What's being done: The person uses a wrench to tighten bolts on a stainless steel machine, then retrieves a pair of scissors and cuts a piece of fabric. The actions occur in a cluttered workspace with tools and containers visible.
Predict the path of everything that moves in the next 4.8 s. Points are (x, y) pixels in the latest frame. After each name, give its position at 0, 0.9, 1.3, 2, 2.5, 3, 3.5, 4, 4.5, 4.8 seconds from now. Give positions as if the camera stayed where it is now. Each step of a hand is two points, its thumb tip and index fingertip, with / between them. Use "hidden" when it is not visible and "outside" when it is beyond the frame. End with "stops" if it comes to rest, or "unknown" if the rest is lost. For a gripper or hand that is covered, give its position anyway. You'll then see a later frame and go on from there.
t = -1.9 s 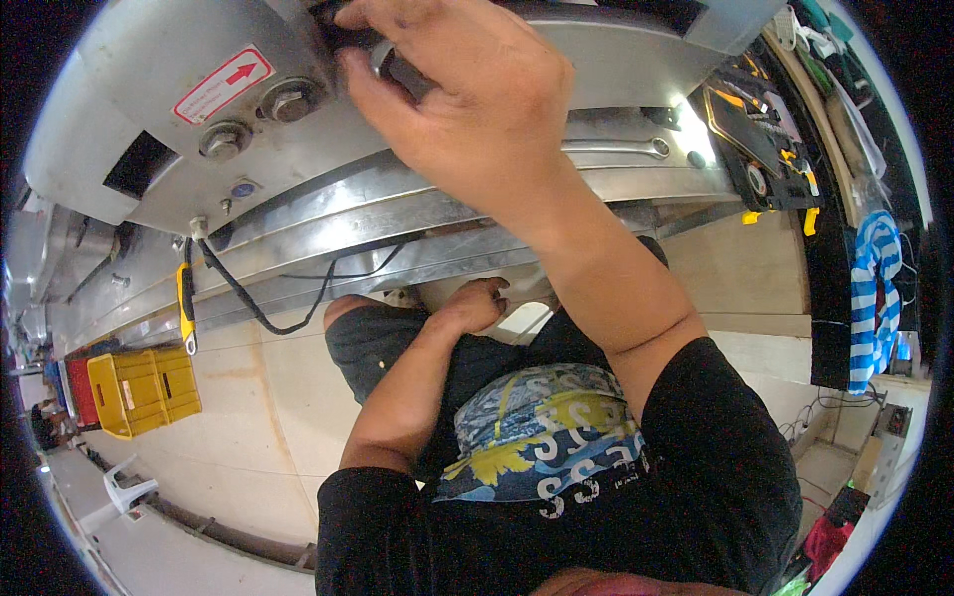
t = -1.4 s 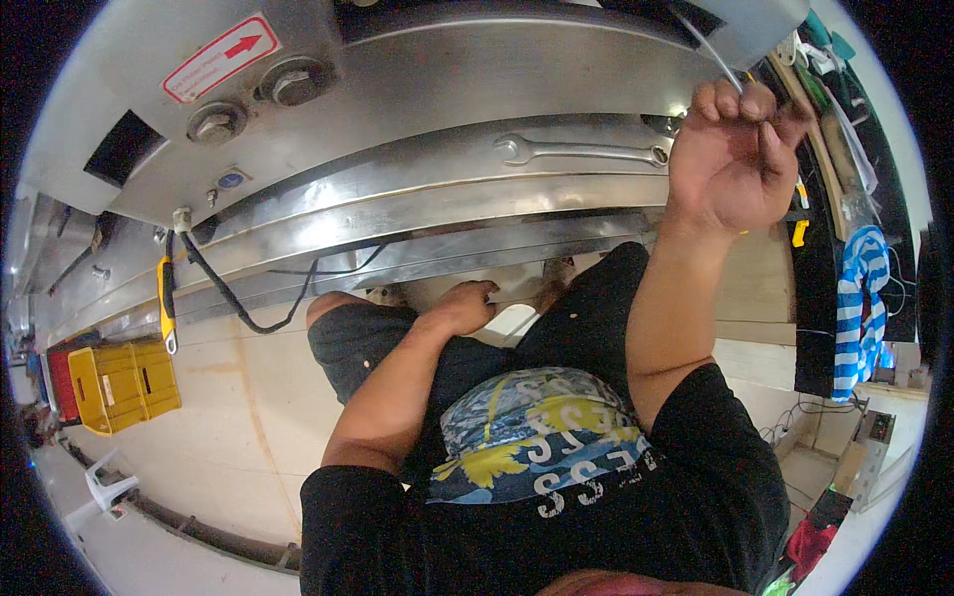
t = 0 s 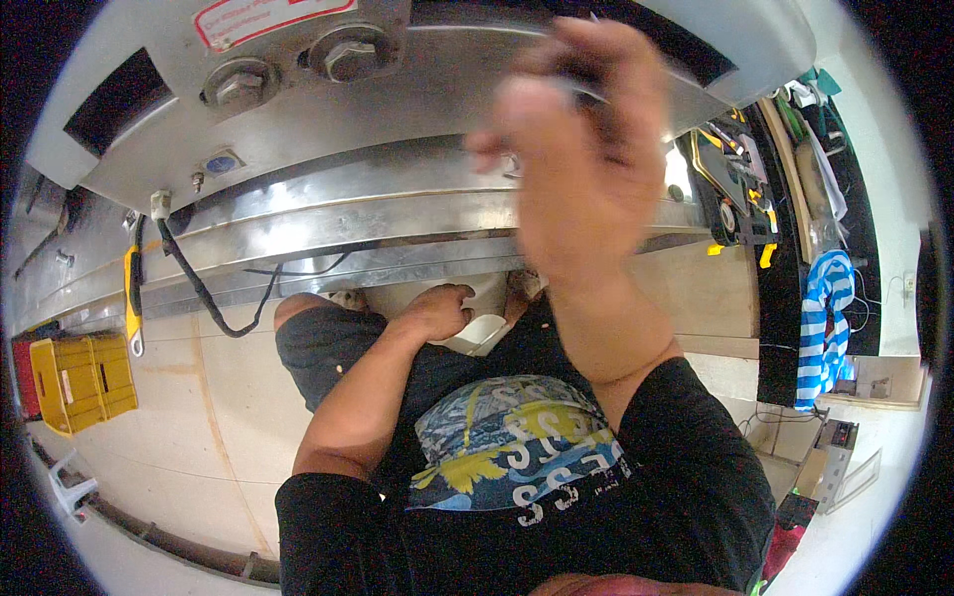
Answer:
silver combination wrench: (581, 89) (672, 96) (587, 79) (600, 91) (714, 91) (702, 76) (703, 84) (689, 87) (683, 94) (677, 91)
right hand: (576, 74)/(615, 16) (742, 133)/(756, 107) (564, 29)/outside (613, 158)/(608, 124) (791, 137)/(776, 167) (772, 97)/(784, 95) (771, 106)/(779, 97) (761, 127)/(779, 112) (744, 135)/(770, 114) (735, 132)/(752, 103)

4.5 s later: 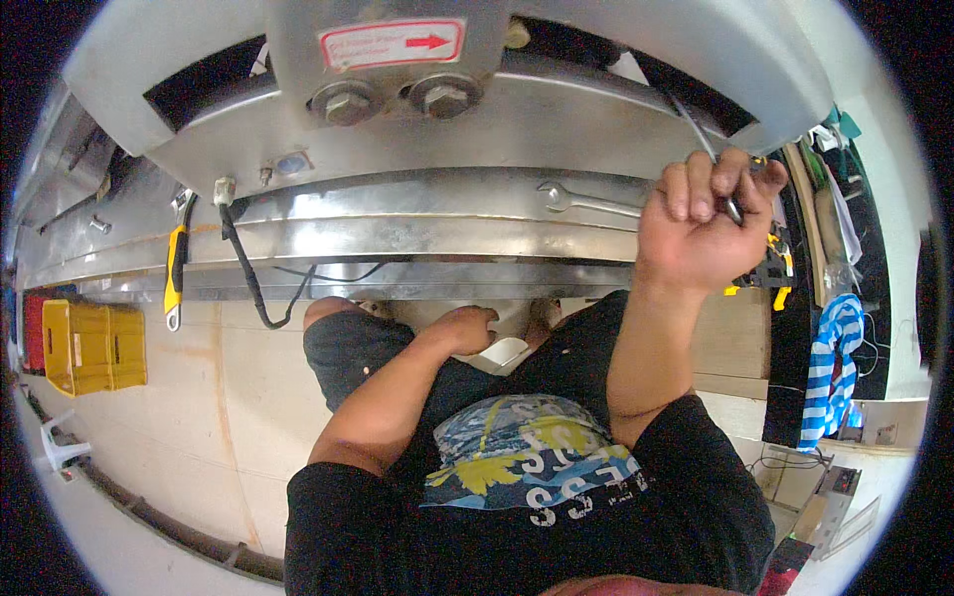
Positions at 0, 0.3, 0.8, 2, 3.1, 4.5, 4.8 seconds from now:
silver combination wrench: (702, 143) (697, 141) (691, 141) (758, 293) (689, 427) (656, 428) (557, 371)
left hand: (493, 339)/(493, 319) (501, 340)/(501, 321) (504, 336)/(502, 318) (122, 67)/(137, 71) (213, 32)/(219, 37) (173, 50)/(176, 46) (84, 237)/(82, 222)
right hand: (754, 181)/(777, 162) (745, 179)/(762, 152) (732, 179)/(741, 152) (823, 357)/(819, 358) (719, 469)/(708, 470) (683, 479)/(672, 449) (539, 386)/(549, 338)

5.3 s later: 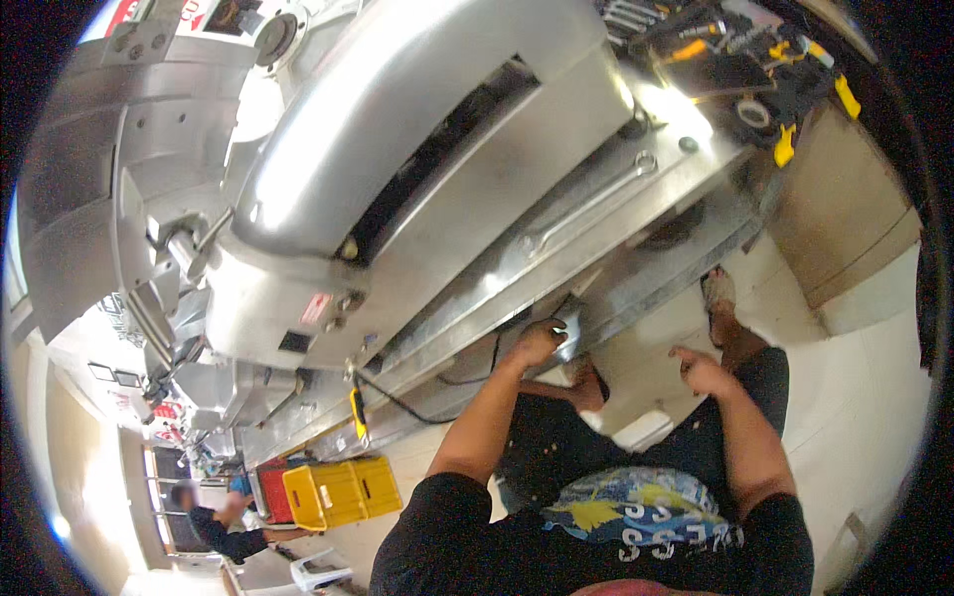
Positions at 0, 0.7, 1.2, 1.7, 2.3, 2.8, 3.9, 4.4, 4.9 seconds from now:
silver combination wrench: hidden hidden (663, 357) (546, 147) (526, 115) (544, 86) (547, 154) (584, 339) (584, 381)
left hand: (565, 339)/(562, 331) (554, 285)/(544, 283) (558, 301)/(546, 289) (569, 360)/(569, 342) (561, 358)/(560, 338) (563, 357)/(564, 339) (555, 356)/(554, 340) (553, 362)/(548, 336) (596, 371)/(622, 366)
right hand: (688, 378)/(672, 359) (686, 378)/(670, 365) (696, 379)/(685, 360) (643, 157)/(635, 106) (589, 107)/(583, 83) (577, 63)/(565, 52) (522, 123)/(516, 89) (705, 419)/(686, 380) (647, 469)/(691, 380)

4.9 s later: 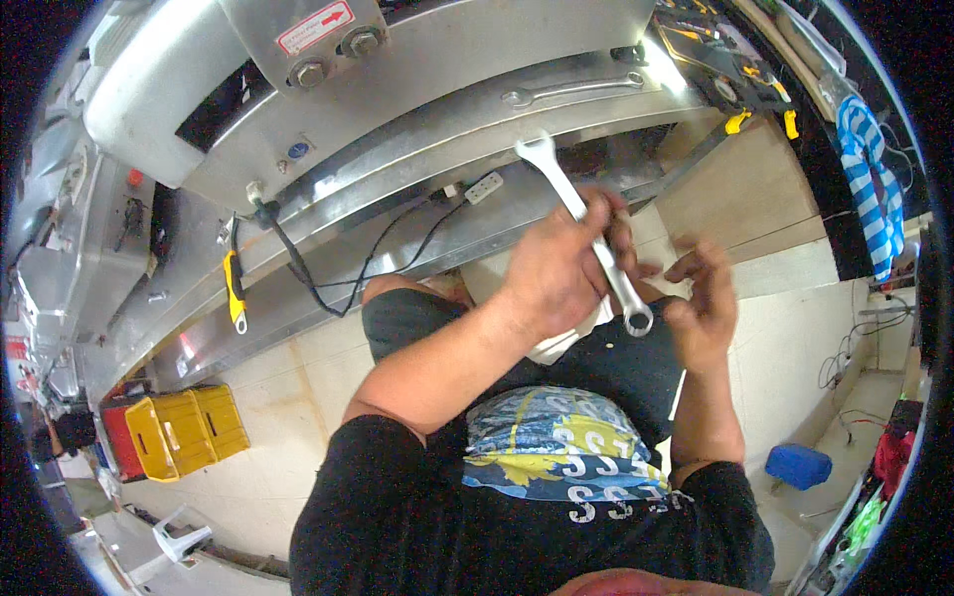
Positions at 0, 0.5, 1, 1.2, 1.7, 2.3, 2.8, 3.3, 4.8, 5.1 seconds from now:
silver combination wrench: (584, 226) (621, 57) (629, 2) outside outside (524, 11) (530, 11) (536, 12) hidden hidden
left hand: (605, 213)/(628, 213) (588, 83)/(638, 84) (527, 258)/(526, 248) (522, 258)/(520, 245) (527, 273)/(527, 257) stops
right hand: (662, 318)/(687, 239) (698, 109)/(696, 76) outside outside outside outside outside outside outside outside

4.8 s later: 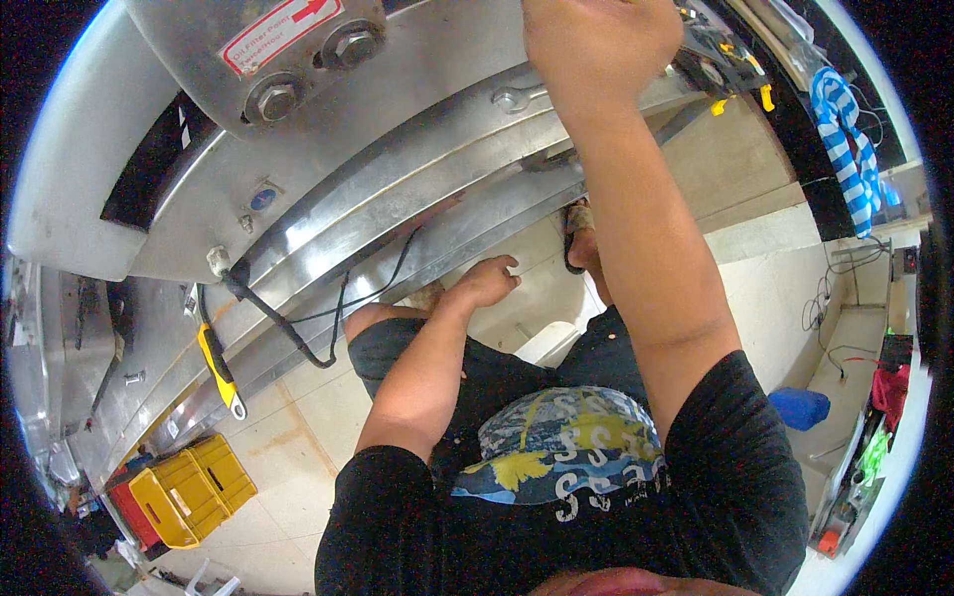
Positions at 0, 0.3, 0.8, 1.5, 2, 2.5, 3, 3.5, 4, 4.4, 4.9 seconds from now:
silver combination wrench: hidden hidden (638, 4) outside (647, 112) (635, 184) (495, 267) (485, 262) stops
silver combination wrench: (529, 94) (529, 94) (529, 94) (529, 94) (529, 94) (529, 94) (573, 82) (588, 102) (649, 133) (706, 20) (695, 9)
left hand: (518, 280)/(513, 264) (519, 281)/(514, 264) (519, 280)/(515, 266) (519, 279)/(514, 264) (518, 281)/(515, 265) (540, 268)/(550, 250) (475, 227)/(502, 228) stops
right hand: outside outside outside outside outside (678, 214)/(682, 204) (631, 78)/(632, 63) (648, 113)/(638, 89) (712, 145)/(699, 130) (745, 25)/(734, 1) outside

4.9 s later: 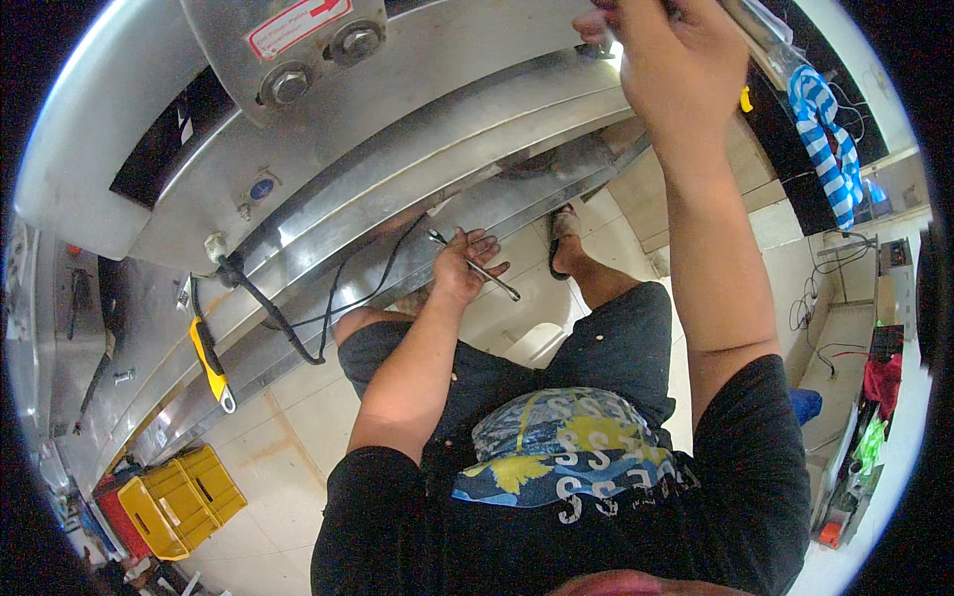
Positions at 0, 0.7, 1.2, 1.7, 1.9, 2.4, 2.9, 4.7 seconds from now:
right hand: outside outside outside outside outside outside (584, 3)/outside outside

